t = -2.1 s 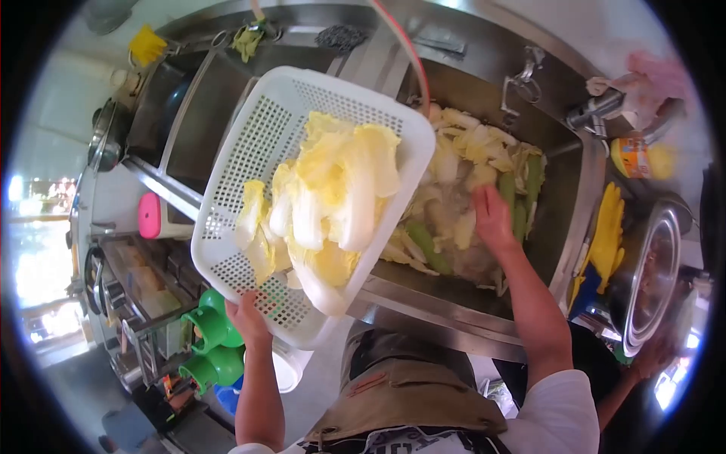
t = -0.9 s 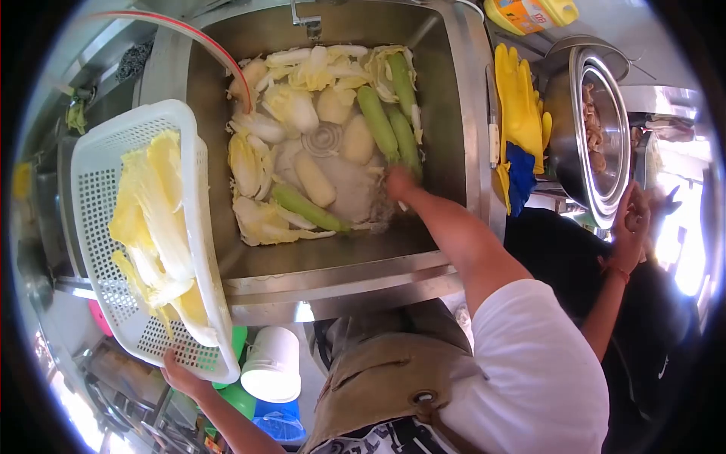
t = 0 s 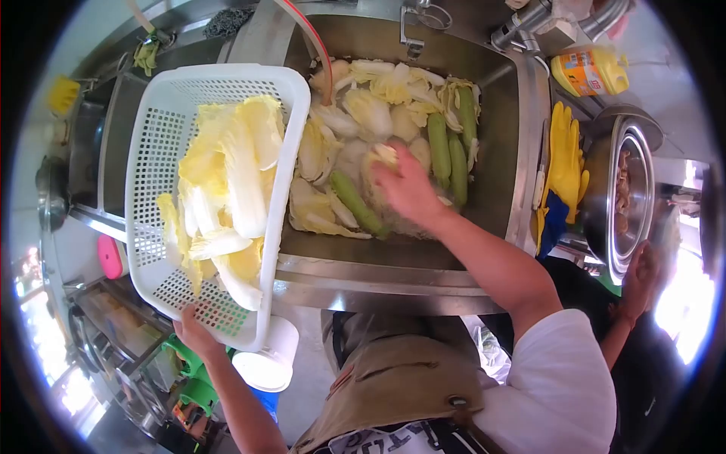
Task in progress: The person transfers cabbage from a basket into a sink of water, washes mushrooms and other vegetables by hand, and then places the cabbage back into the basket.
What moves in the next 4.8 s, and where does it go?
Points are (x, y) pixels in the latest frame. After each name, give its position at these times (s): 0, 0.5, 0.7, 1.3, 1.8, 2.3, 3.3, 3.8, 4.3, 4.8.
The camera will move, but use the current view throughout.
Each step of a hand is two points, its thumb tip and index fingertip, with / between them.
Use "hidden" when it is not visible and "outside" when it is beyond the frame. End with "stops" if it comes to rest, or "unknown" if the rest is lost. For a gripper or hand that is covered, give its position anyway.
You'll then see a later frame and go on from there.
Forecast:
small yellow cabbage leaf: (383, 157) (321, 198) (301, 197) (358, 194) (357, 200) (352, 183) (364, 171) (216, 80) (178, 128) (178, 128)
handful of pale cabbage leaves: hidden hidden hidden hidden hidden hidden hidden hidden (314, 204) (341, 171)
right hand: (373, 174)/(376, 162) (322, 187)/(329, 182) (301, 201)/(313, 190) (357, 195)/(359, 186) (360, 188)/(359, 188) (356, 191)/(354, 188) (367, 176)/(360, 169) (180, 104)/(138, 96) (338, 128)/(337, 125) (354, 196)/(354, 192)

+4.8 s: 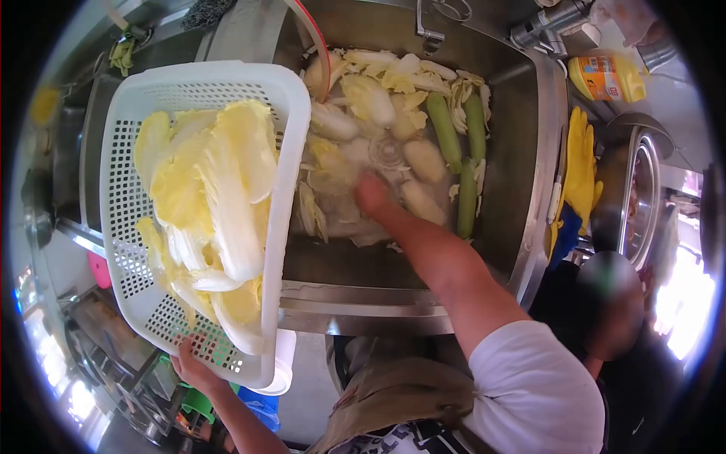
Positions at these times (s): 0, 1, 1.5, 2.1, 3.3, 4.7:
white plastic colander basket: (202, 218) (187, 211) (185, 211) (189, 212) stops
handful of pale cabbage leaves: (340, 176) (344, 217) (357, 210) (383, 199) (336, 232) (387, 215)
right hand: (354, 202)/(354, 197) (357, 224)/(355, 210) (374, 212)/(372, 201) (390, 205)/(389, 192) (344, 227)/(343, 222) (384, 198)/(380, 191)

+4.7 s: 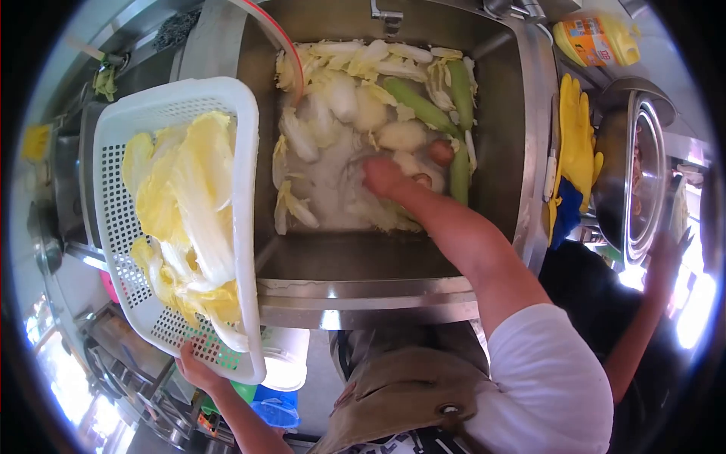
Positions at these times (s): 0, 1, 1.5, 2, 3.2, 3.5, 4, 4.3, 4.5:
white plastic colander basket: (179, 227) (190, 224) (176, 238) (183, 254) (232, 230) (216, 250) (198, 251) (211, 236) (202, 232)
handful of pale cabbage leaves: (374, 204) (350, 194) hidden hidden hidden hidden hidden hidden hidden
white-stemmed cabbage leaves: hidden hidden hidden hidden hidden (338, 95) (329, 89) (318, 128) (320, 109)
left hand: (187, 346)/(183, 339) (189, 346)/(180, 340) (189, 346)/(179, 339) (201, 356)/(189, 347) (179, 345)/(173, 337) (180, 345)/(174, 337) (186, 348)/(175, 340) stops
right hand: (372, 188)/(367, 181) (334, 173)/(336, 170) (84, 258)/(56, 263) (212, 146)/(218, 150) (328, 214)/(332, 211) (335, 184)/(338, 182) (335, 91)/(337, 87) (324, 124)/(328, 123) (340, 132)/(349, 121)

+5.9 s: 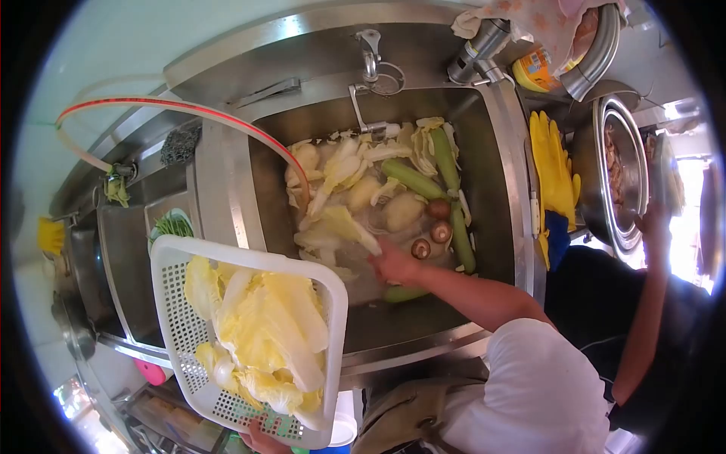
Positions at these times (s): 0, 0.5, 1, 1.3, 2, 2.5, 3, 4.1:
white plastic colander basket: (250, 335) (258, 331) (253, 339) (253, 336) (268, 327) (257, 337) (262, 327) (257, 332)
white-stemmed cabbage leaves: (338, 229) (328, 215) (311, 189) (292, 161) (217, 320) stops
bunch of yellow cabbage leaves: (349, 161) hidden hidden hidden (331, 160) (351, 184) (363, 211) (377, 260)
right hand: (367, 259)/(365, 249) (324, 262)/(326, 257) (369, 229)/(363, 240) (302, 314)/(306, 312) (333, 163)/(358, 150) (346, 191)/(352, 191) (355, 209)/(355, 209) (358, 236)/(361, 227)

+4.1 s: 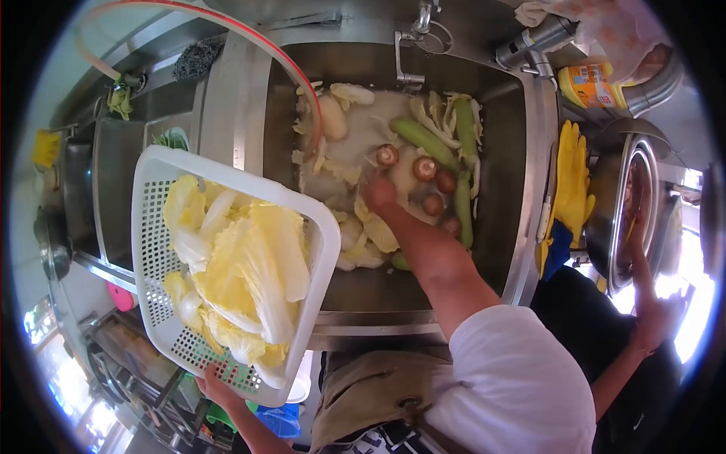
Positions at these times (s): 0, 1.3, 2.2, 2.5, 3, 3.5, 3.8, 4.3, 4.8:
white plastic colander basket: (233, 270) (220, 284) (219, 273) (219, 274) (240, 268) (227, 274) (233, 269) (232, 271) (214, 273)
bunch of yellow cabbage leaves: (372, 221) (184, 280) (221, 293) (221, 293) (221, 293) (221, 293) hidden hidden hidden
bunch of napa cabbage leaves: (354, 247) hidden hidden (332, 243) (326, 250) (303, 278) (210, 285) (209, 275) (209, 275)
handful of cabbage leaf pieces: hidden hidden hidden hidden hidden hidden hidden (357, 198) (345, 216)
right hand: (359, 191)/(364, 183) (183, 363)/(168, 314) (328, 256)/(325, 251) (337, 236)/(336, 225) (328, 218)/(336, 197) (210, 364)/(197, 312) (179, 307)/(182, 281) (368, 202)/(382, 196) (348, 221)/(347, 213)

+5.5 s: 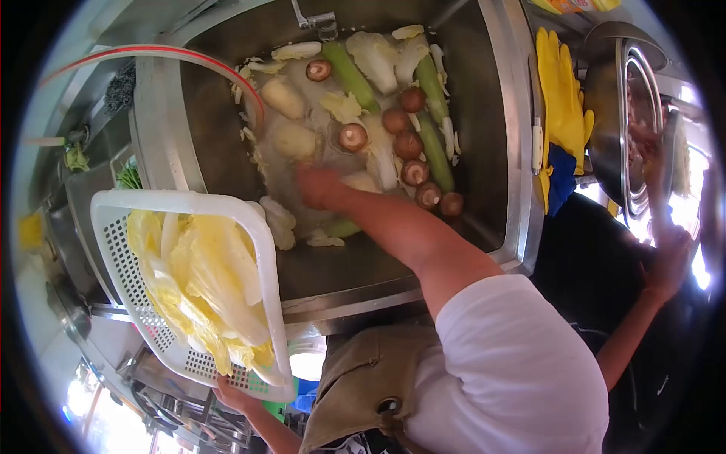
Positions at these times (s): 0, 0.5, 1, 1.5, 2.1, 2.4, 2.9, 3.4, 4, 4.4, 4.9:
white plastic colander basket: (193, 289) (193, 292) (199, 284) (204, 280) stops
handful of cabbage leaf pieces: (301, 182) (272, 229) (269, 203) (171, 310) hidden hidden hidden hidden hidden hidden hidden
large bunch of cabbage leaves: hidden hidden (376, 171) (376, 171) (401, 131) (388, 164) (315, 135) (356, 117) (363, 124) (372, 137) outside
left hand: (220, 376)/(218, 371) (220, 376)/(220, 371) (223, 378)/(213, 371) (322, 399)/(306, 382) (353, 225)/(349, 223) (348, 193)/(352, 203) (337, 140)/(346, 150) (348, 131)/(334, 123) (360, 132)/(367, 132) (365, 140)/(368, 137) (225, 354)/(220, 316)
right hand: (308, 195)/(306, 174) (261, 236)/(272, 219) (248, 283)/(262, 209) (363, 178)/(389, 162) (399, 160)/(405, 149) (391, 174)/(392, 171) (361, 104)/(370, 109) (381, 127)/(380, 111) (370, 135)/(373, 132) (381, 151)/(384, 139) (268, 389)/(243, 345)

